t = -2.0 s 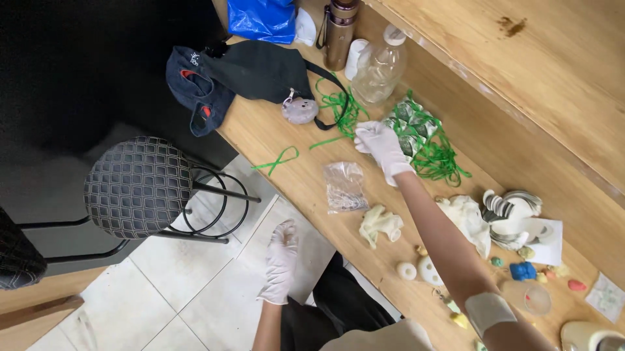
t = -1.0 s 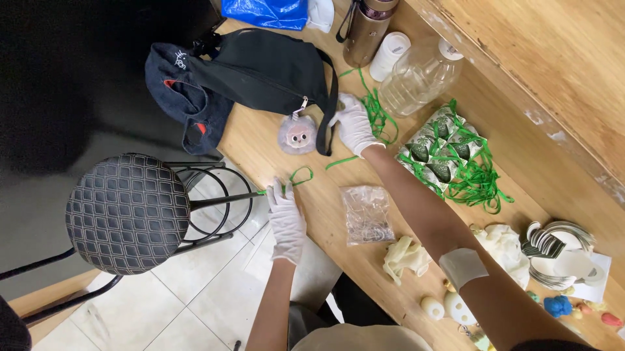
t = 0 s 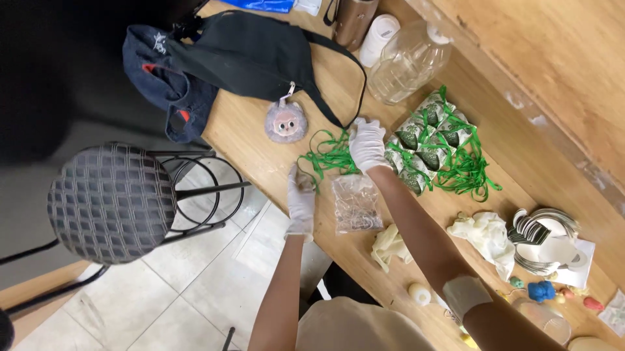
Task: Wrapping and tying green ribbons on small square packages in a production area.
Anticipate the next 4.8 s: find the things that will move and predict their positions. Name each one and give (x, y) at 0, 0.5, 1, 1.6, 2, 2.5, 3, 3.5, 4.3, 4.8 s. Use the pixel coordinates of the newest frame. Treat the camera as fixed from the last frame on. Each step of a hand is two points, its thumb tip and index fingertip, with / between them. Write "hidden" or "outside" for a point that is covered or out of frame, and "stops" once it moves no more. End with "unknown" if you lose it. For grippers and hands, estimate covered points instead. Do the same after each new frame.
bunch of green ribbons: (331, 154) (312, 165) (397, 231) outside outside outside hidden hidden hidden hidden
left hand: (310, 181)/(297, 165) (311, 180)/(313, 177) (399, 263)/(397, 257) outside outside outside unknown
right hand: (354, 132)/(355, 121) (315, 177)/(317, 175) (411, 278)/(406, 266) outside outside outside unknown

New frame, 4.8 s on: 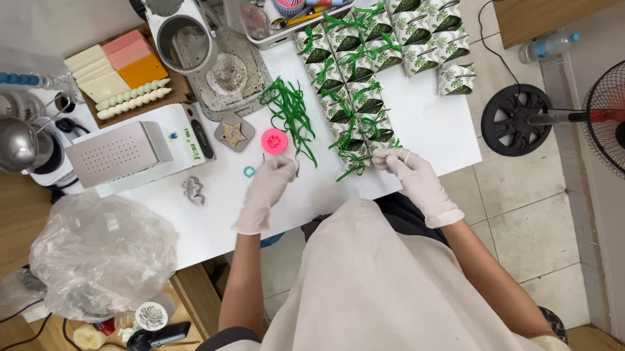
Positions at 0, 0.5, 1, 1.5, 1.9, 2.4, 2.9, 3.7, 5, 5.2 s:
green ribbon strand: (292, 170) (285, 202) (408, 205) (554, 177) (567, 155) (462, 133) (452, 142) (456, 134) (478, 119) (485, 115)
small green and white package: (456, 79) (456, 79) (456, 79) (501, 83) (468, 114) (451, 129) (446, 129) (447, 129) (488, 108) (494, 103)
left hand: (296, 164)/(295, 172) (308, 230)/(302, 233) (398, 193)/(394, 193) (497, 98)/(502, 78) (467, 107)/(465, 101) (444, 130)/(435, 123) (447, 141)/(444, 129) (450, 139)/(446, 128) (459, 134)/(459, 136) (468, 131)/(468, 133)
right hand: (390, 158)/(377, 155) (306, 235)/(288, 195) (419, 212)/(418, 202) (604, 165)/(592, 164) (570, 136)/(561, 132) (470, 116)/(466, 115) (454, 126)/(451, 126) (457, 130)/(461, 128) (510, 113)/(511, 108) (509, 105)/(507, 101)

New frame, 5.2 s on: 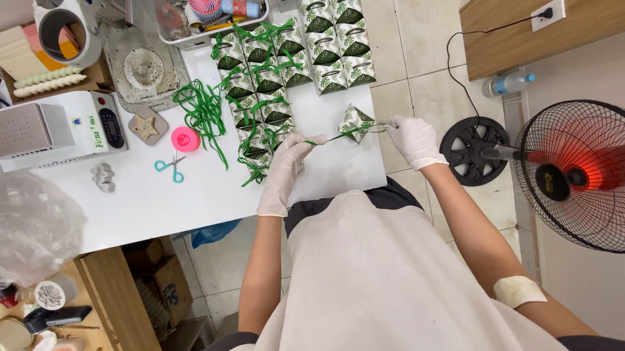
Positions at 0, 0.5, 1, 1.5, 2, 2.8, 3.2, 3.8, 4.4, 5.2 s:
green ribbon strand: (346, 135) (337, 142) (324, 142) (323, 146) (327, 135) (340, 143) (334, 146) (324, 145) (327, 157) (328, 145)
small green and white package: (354, 124) (343, 134) (336, 137) (339, 141) (335, 145) (334, 152) (333, 154) (336, 162) (335, 141) (332, 158)
left hand: (306, 146)/(306, 149) (314, 141)/(318, 133) (304, 146)/(308, 138) (295, 149)/(298, 140) (330, 138)/(329, 130) (335, 140)/(336, 141) (325, 133)/(331, 138) (342, 172)/(337, 167) (280, 184)/(280, 187) (327, 167)/(317, 155)
right hand: (386, 128)/(388, 124) (355, 138)/(352, 133) (326, 124)/(318, 110) (325, 109)/(326, 111) (335, 140)/(332, 128) (350, 131)/(345, 134) (356, 147)/(351, 150) (338, 150)/(332, 154) (374, 122)/(374, 127) (343, 147)/(325, 132)

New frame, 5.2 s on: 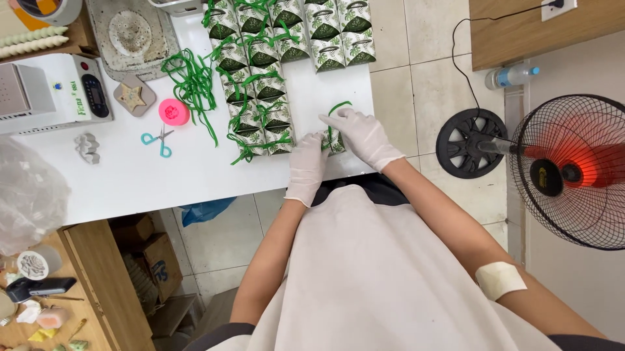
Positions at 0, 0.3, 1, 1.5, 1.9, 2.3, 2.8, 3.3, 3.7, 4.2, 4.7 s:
green ribbon strand: (331, 127) (332, 135) (329, 135) (331, 134) (334, 134) (334, 139) (323, 147) (324, 148) (327, 147) (337, 148) (335, 141)
small green and white package: (335, 140) (332, 142) (329, 144) (331, 142) (329, 141) (332, 142) (348, 149) (346, 151) (347, 150) (331, 135) (333, 137)
left hand: (329, 150)/(320, 137) (331, 149)/(324, 150) (323, 139)/(326, 136) (323, 135)/(318, 129) (325, 136)/(328, 131) (330, 139)/(331, 133) (330, 136)/(333, 134) (332, 130)/(335, 129) (331, 134)/(332, 132) stops
right hand: (347, 130)/(329, 113) (338, 126)/(337, 125) (341, 134)/(339, 131) (343, 136)/(343, 128) (340, 127)/(340, 127) (338, 131)/(336, 127) (350, 129)/(342, 123) (344, 135)/(343, 135) stops

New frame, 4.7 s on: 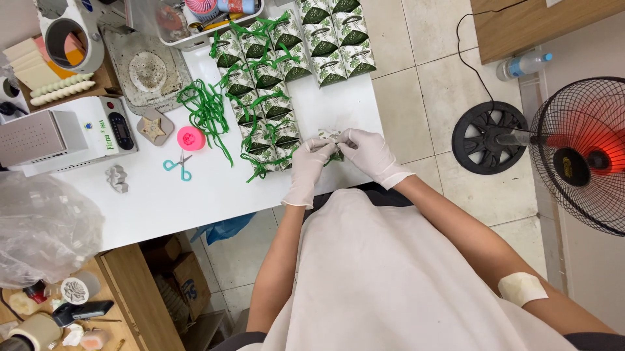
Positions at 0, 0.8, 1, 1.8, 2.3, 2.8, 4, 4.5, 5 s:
green ribbon strand: (335, 149) (339, 150) (336, 150) (337, 151) (342, 146) (322, 149) (282, 97) (291, 98) (291, 98)
small green and white package: (332, 145) (343, 154) (343, 158) (338, 166) (339, 148) (328, 145) (284, 98) (294, 101) (294, 101)
small green and white package: (329, 69) (329, 69) (329, 69) (329, 69) (329, 69) (329, 69) hidden (316, 77) (326, 127)
left hand: (333, 146)/(331, 143) (334, 150)/(332, 141) (329, 148)/(323, 138) (332, 150)/(326, 142) (331, 150)/(327, 147) (278, 161)/(271, 150) (249, 209)/(243, 202) (251, 192)/(244, 185) (226, 175)/(219, 176)
right hand: (341, 145)/(342, 142) (333, 159)/(325, 125) (334, 166)/(326, 146) (343, 146)/(342, 146) (358, 143)/(360, 144) (330, 151)/(331, 143) (289, 103)/(281, 83) (320, 75)/(315, 72) (334, 124)/(332, 121)

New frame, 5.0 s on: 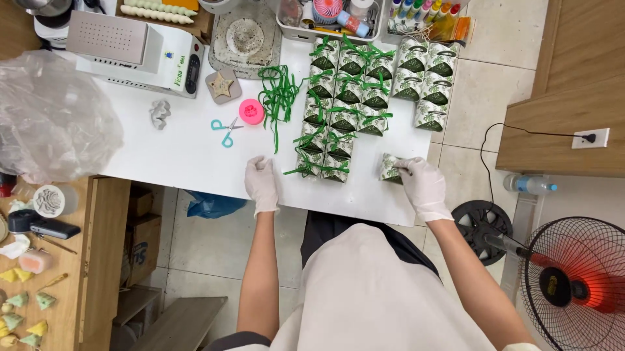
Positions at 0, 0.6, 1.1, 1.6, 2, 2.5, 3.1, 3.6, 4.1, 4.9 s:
small green and white package: (393, 169) (383, 180) (384, 193) (384, 193) (384, 193) (384, 193) (384, 193) (384, 193) (390, 190) (397, 185)
green ribbon strand: (276, 137) (276, 136) (248, 121) (229, 110) (217, 105) (206, 103) (218, 84) (321, 120) (497, 216) (421, 210)
left hand: (271, 161)/(262, 159) (278, 146)/(273, 149) (235, 129)/(228, 130) (212, 93)/(198, 91) (193, 88)/(187, 86) (188, 74)/(190, 80) (192, 71)/(188, 73) (435, 182)/(434, 168) (491, 209)/(499, 199) (393, 187)/(390, 181)
right hand: (400, 169)/(398, 165) (386, 191)/(387, 179) (411, 178)/(412, 169) (418, 157)/(419, 147) (393, 153)/(390, 141) (399, 152)/(393, 144) (397, 159)/(391, 149) (485, 144)/(483, 91) (497, 216)/(487, 218) (424, 210)/(427, 211)

